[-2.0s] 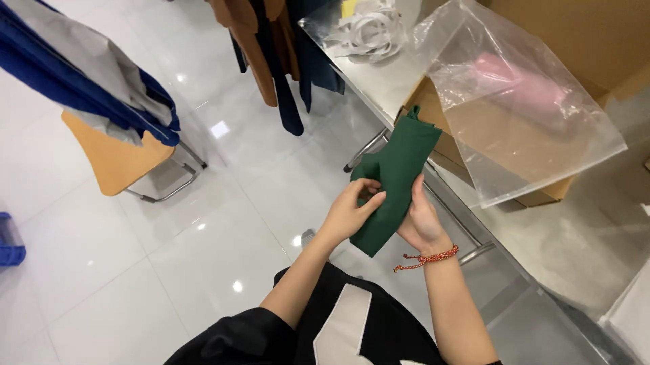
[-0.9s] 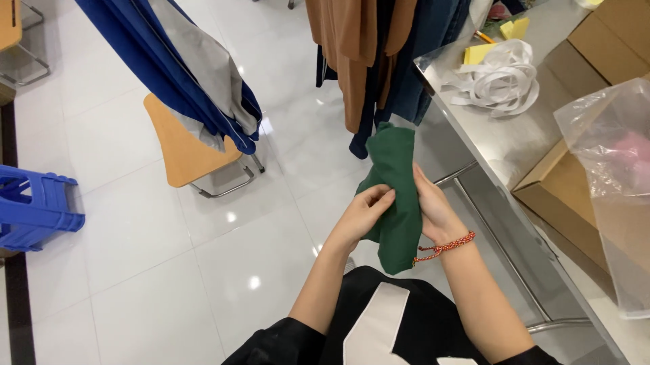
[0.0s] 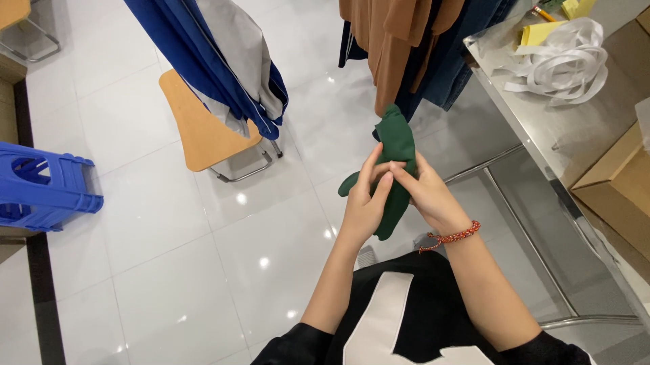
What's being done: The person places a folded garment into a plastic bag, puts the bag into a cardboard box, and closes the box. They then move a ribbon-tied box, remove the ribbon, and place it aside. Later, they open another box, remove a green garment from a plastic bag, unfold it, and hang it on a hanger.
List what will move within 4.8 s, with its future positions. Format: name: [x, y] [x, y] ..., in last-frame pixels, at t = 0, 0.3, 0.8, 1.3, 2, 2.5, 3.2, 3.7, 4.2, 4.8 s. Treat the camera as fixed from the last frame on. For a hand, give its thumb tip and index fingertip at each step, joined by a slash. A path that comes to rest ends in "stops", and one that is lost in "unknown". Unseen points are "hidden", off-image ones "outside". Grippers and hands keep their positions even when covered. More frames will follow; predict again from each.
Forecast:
dark green garment: [394, 162] [390, 175] [420, 166] [390, 166] [370, 177] [394, 156] [389, 145] [371, 156] [402, 158] [379, 145]
left hand: [388, 174]/[381, 143] [364, 169]/[357, 148] [422, 165]/[406, 144] [405, 173]/[390, 169] [354, 144]/[357, 145] [387, 160]/[382, 137] [386, 145]/[387, 139] [399, 150]/[390, 139] [400, 150]/[403, 141] [294, 100]/[291, 100]
right hand: [388, 162]/[390, 147] [407, 142]/[382, 140] [444, 136]/[410, 136] [435, 149]/[429, 123] [378, 206]/[376, 152] [417, 147]/[407, 135] [406, 127]/[393, 108] [415, 134]/[406, 108] [403, 148]/[419, 102] [479, 65]/[471, 56]

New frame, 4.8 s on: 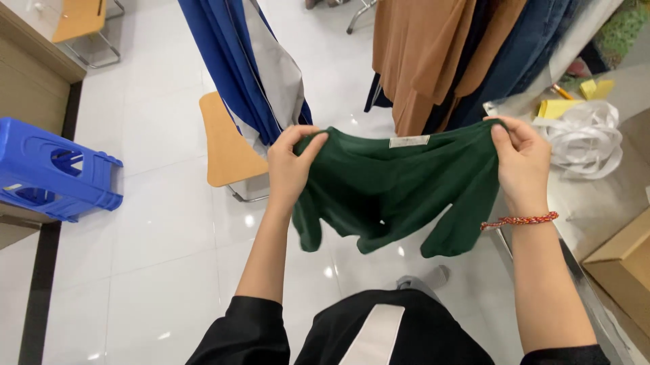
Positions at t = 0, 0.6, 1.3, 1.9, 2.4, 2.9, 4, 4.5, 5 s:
dark green garment: [394, 188] [353, 154] [310, 139] [331, 165] [363, 175] [389, 165] [390, 159] [391, 168] [409, 167]
silver wire hanger: hidden outside outside [395, 48] [463, 102] [503, 75] [494, 74] [472, 108] [445, 80]
left hand: [323, 136]/[321, 135] [322, 62]/[320, 61] [314, 34]/[313, 30] [340, 79]/[342, 72] [399, 100]/[403, 96] [419, 85]/[420, 85] [435, 68]/[439, 68] [361, 92]/[360, 88] [358, 98]/[356, 97]
right hand: [495, 129]/[487, 120] [453, 58]/[440, 42] outside [397, 49]/[398, 42] [476, 109]/[470, 106] [523, 90]/[515, 95] [494, 103]/[483, 113] [479, 110]/[475, 124] [433, 81]/[428, 89]

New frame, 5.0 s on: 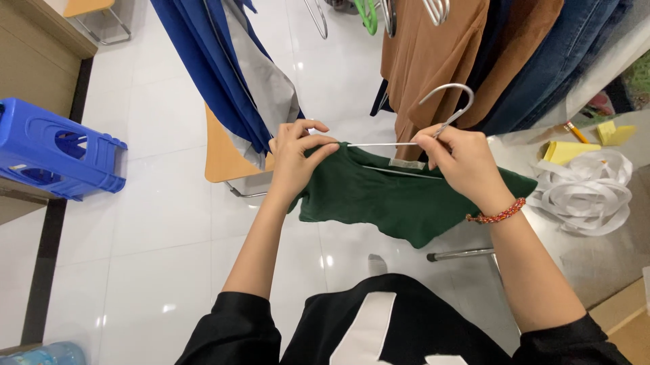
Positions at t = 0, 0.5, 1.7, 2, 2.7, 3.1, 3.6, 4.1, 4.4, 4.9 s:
dark green garment: [401, 198] [416, 187] [409, 30] [398, 13] outside stops
silver wire hanger: [427, 147] [410, 131] outside hidden hidden hidden hidden hidden hidden hidden
left hand: [337, 146]/[336, 144] [337, 131]/[343, 130] [380, 136]/[389, 123] [379, 139]/[387, 128] [510, 319]/[520, 320] outside outside outside/[558, 364] outside outside
right hand: [419, 138]/[414, 143] [474, 154]/[472, 132] outside [421, 29]/[432, 0] [589, 364]/[589, 354] outside outside outside outside outside

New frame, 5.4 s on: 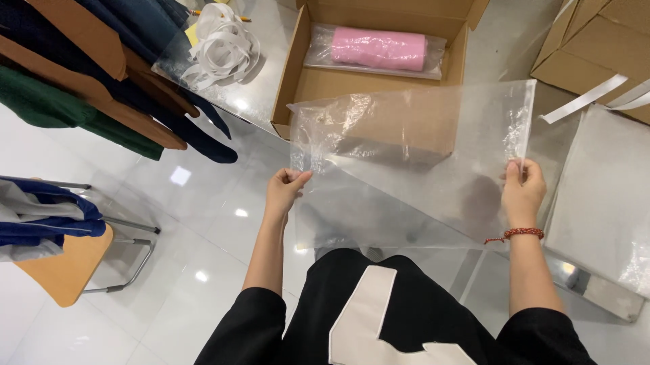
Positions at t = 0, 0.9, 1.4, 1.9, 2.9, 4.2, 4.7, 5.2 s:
empty clear plastic bag: [408, 164] [405, 172] [406, 163] [410, 134] [417, 137] [481, 139] [435, 136] [426, 149]
left hand: [311, 173]/[296, 181] [286, 138]/[293, 146] [283, 120]/[288, 127] [250, 104]/[252, 111] [362, 108]/[358, 108] [355, 48]/[373, 51] [353, 121]/[364, 123] [352, 135]/[352, 135]
right hand: [515, 165]/[510, 163] [518, 136]/[510, 144] [521, 107]/[514, 119] [556, 80]/[542, 93] [449, 205]/[456, 202] [643, 149]/[647, 104] [515, 138]/[508, 130] [524, 151]/[494, 151]

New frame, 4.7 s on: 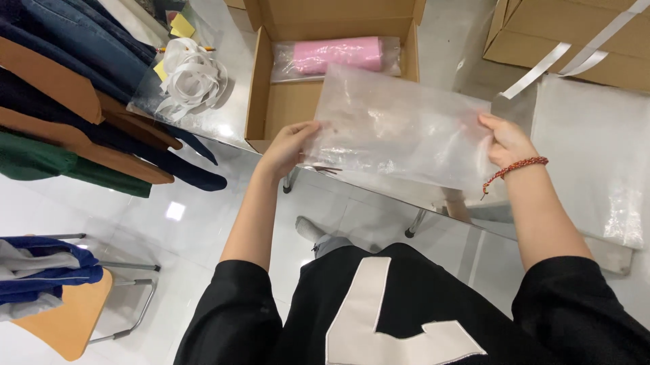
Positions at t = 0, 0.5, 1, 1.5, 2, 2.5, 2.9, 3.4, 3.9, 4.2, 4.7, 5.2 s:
empty clear plastic bag: [401, 127] [395, 141] [392, 140] [400, 144] [395, 133] [404, 130] [431, 136] [567, 163] [578, 171] [587, 166] [594, 154] [575, 154]
left hand: [319, 125]/[331, 124] [323, 138]/[325, 139] [313, 148]/[312, 151] [323, 141]/[321, 150] [325, 119]/[318, 125] [333, 75]/[336, 88] [387, 51]/[389, 62] [547, 92]/[534, 91] [556, 123]/[540, 105] [549, 119]/[532, 99] [544, 120]/[545, 98] [542, 120]/[537, 86]
right hand: [479, 117]/[471, 111] [487, 127]/[461, 133] [458, 192]/[450, 190] [474, 169]/[465, 168] [470, 144]/[464, 148] [479, 130]/[476, 132] [504, 153]/[504, 158] [605, 225]/[613, 223] [610, 234]/[623, 226] [618, 227]/[624, 215] outside [603, 144]/[626, 131]

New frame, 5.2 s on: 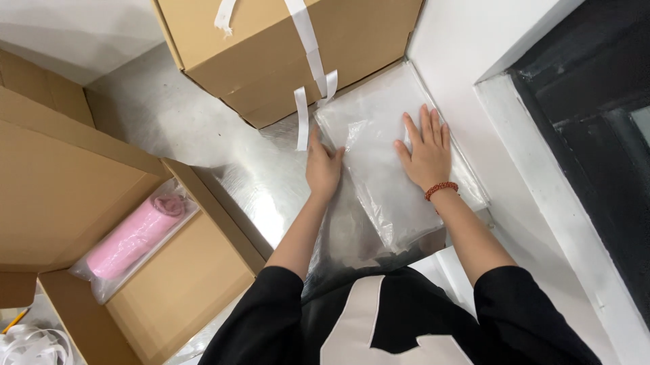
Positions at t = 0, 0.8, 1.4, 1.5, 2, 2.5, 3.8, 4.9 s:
empty clear plastic bag: [386, 162] [393, 150] [389, 145] [390, 148] [393, 150] [392, 152] [392, 165] [355, 191]
left hand: [341, 150]/[314, 126] [404, 117]/[411, 97] [360, 115]/[359, 94] [358, 118]/[355, 96] [393, 147]/[396, 129] [394, 149]/[398, 128] [360, 143]/[352, 119] [140, 288]/[137, 290]
right hand: [396, 141]/[404, 116] [391, 142]/[407, 114] [389, 138]/[406, 112] [389, 139]/[405, 112] [392, 146]/[405, 114] [376, 193]/[407, 142] [380, 237]/[421, 180] [188, 245]/[192, 207]

